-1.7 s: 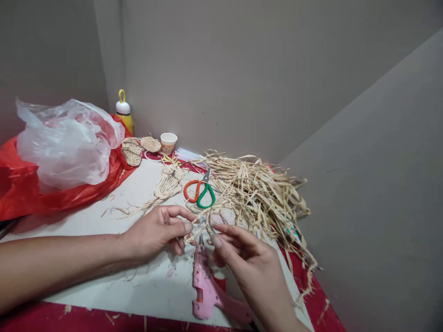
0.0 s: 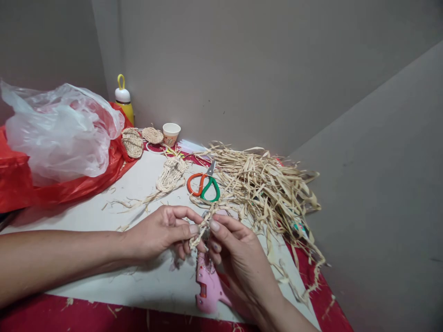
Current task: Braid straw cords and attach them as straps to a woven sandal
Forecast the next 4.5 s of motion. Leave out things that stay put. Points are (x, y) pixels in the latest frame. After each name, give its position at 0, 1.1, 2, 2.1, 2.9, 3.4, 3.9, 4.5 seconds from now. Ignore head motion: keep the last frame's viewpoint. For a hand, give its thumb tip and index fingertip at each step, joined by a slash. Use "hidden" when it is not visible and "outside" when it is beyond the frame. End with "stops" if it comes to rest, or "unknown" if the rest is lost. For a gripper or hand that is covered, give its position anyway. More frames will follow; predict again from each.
braided straw cord: (204, 226) (198, 228) (202, 235) (203, 236) (206, 222) (203, 223) stops
left hand: (207, 229)/(203, 230) (204, 238)/(201, 246) (203, 247)/(195, 251) (203, 246)/(195, 250) (191, 230)/(197, 233) (200, 235)/(194, 237) (202, 238)/(196, 240) (200, 242)/(199, 240)
right hand: (210, 222)/(211, 220) (203, 231)/(204, 228) (216, 238)/(210, 224) (212, 235)/(206, 232) (223, 229)/(227, 199) (221, 238)/(220, 216) (214, 237)/(225, 198) (212, 233)/(220, 194)

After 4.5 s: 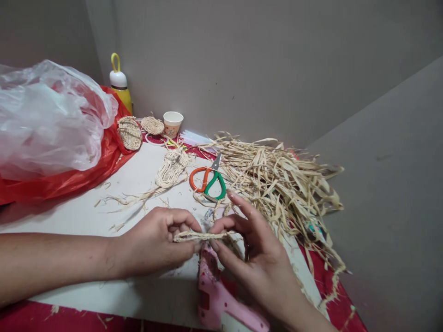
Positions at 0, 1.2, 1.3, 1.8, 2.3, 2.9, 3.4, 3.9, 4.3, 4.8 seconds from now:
braided straw cord: (206, 236) (203, 221) (202, 223) (217, 207) (217, 207) (263, 230) (279, 274) (212, 259) (207, 271) (228, 273)
pale woven sandal with pearl bead: (173, 167) (173, 167) (173, 167) (173, 167) (171, 167) (236, 154) (249, 234) (245, 243) (239, 253) (245, 261)
left hand: (201, 249)/(201, 246) (180, 230)/(186, 232) (184, 232)/(191, 226) (161, 152)/(159, 155) (169, 161)/(159, 156) (216, 145)/(208, 132) (251, 239)/(260, 179) (255, 248)/(250, 183) (251, 242)/(247, 190) (256, 238)/(252, 186)

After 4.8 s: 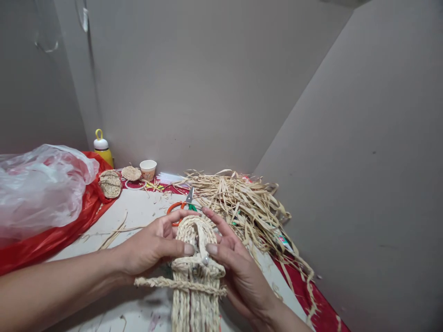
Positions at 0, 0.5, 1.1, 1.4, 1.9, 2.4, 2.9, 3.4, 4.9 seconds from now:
braided straw cord: (180, 285) (181, 291) (178, 286) (177, 279) (181, 271) (192, 254) (181, 284) (183, 296) (174, 272)
pale woven sandal with pearl bead: (197, 275) (196, 278) (193, 273) (190, 269) (191, 264) (191, 255) (186, 241) (191, 252) (183, 239)
left hand: (198, 252)/(202, 215) (195, 258)/(204, 213) (193, 259)/(202, 213) (193, 253)/(198, 212) (190, 240)/(196, 204) (188, 225)/(188, 195) (184, 222)/(181, 187) (186, 224)/(186, 192) (181, 215)/(181, 198)
right hand: (209, 245)/(205, 210) (211, 249)/(210, 208) (210, 246)/(208, 206) (207, 241)/(209, 206) (223, 229)/(231, 203) (232, 244)/(241, 227) (200, 283)/(200, 268) (208, 245)/(219, 208) (215, 228)/(215, 209)

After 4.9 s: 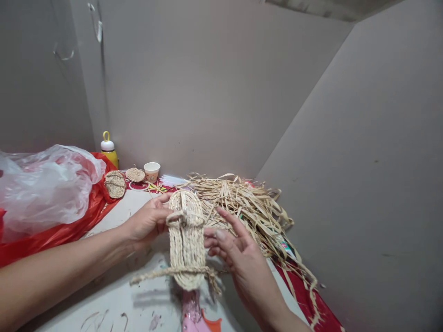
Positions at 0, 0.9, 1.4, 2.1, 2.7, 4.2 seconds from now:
braided straw cord: (177, 270) (180, 257) (180, 257) (180, 257) (180, 257) (200, 218)
pale woven sandal with pearl bead: (187, 239) (159, 212) stops
left hand: (185, 215)/(185, 199) (165, 183)/(166, 177) (172, 191)/(177, 191) (171, 186)/(167, 195) (155, 236)/(166, 232) (138, 166)/(136, 167)
right hand: (218, 230)/(218, 211) (222, 232)/(227, 257) (218, 239)/(222, 267) (220, 238)/(225, 273) (209, 240)/(211, 255) (217, 232)/(211, 224)

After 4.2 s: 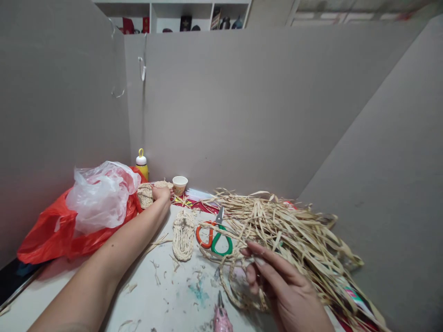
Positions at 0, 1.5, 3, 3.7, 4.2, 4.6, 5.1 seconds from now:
braided straw cord: (234, 238) (252, 294) (266, 311) stops
tan woven sandal with two straps: (163, 186) (246, 242) (241, 276) (239, 276) (245, 281) (241, 274) (239, 273)
left hand: (167, 178)/(165, 179) (229, 266)/(225, 244) (235, 272)/(223, 247) (234, 278)/(221, 246) (238, 279)/(227, 245) (235, 270)/(222, 245) (236, 271)/(226, 255)
right hand: (254, 257)/(246, 247) (251, 260)/(253, 254) (246, 269)/(234, 260) (246, 267)/(236, 259) (251, 269)/(243, 260) (252, 270)/(241, 259) (250, 271)/(239, 256)

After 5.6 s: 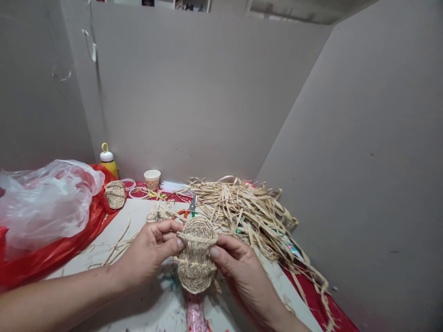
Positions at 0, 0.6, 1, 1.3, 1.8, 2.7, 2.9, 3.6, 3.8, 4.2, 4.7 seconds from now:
braided straw cord: (217, 285) (204, 241) (192, 227) (192, 230) (196, 254) (200, 260) (199, 262) (201, 265) (205, 250) stops
tan woven sandal with two straps: (197, 255) (131, 187) (129, 188) stops
left hand: (191, 242)/(186, 238) (131, 180)/(130, 177) (152, 191)/(155, 194) (179, 221)/(175, 228) (197, 244)/(191, 256) (192, 264)/(199, 258) (192, 263)/(198, 262) (193, 262)/(193, 266) (190, 246)/(188, 247) (189, 267)/(196, 234) (188, 246)/(187, 241)
right hand: (209, 252)/(203, 242) (225, 231)/(219, 237) (219, 236)/(214, 243) (220, 232)/(217, 243) (207, 260)/(200, 257) (206, 267)/(199, 262) (205, 268)/(198, 263) (206, 277)/(199, 269) (208, 274)/(206, 236) (210, 261)/(204, 267) (205, 272)/(204, 234)

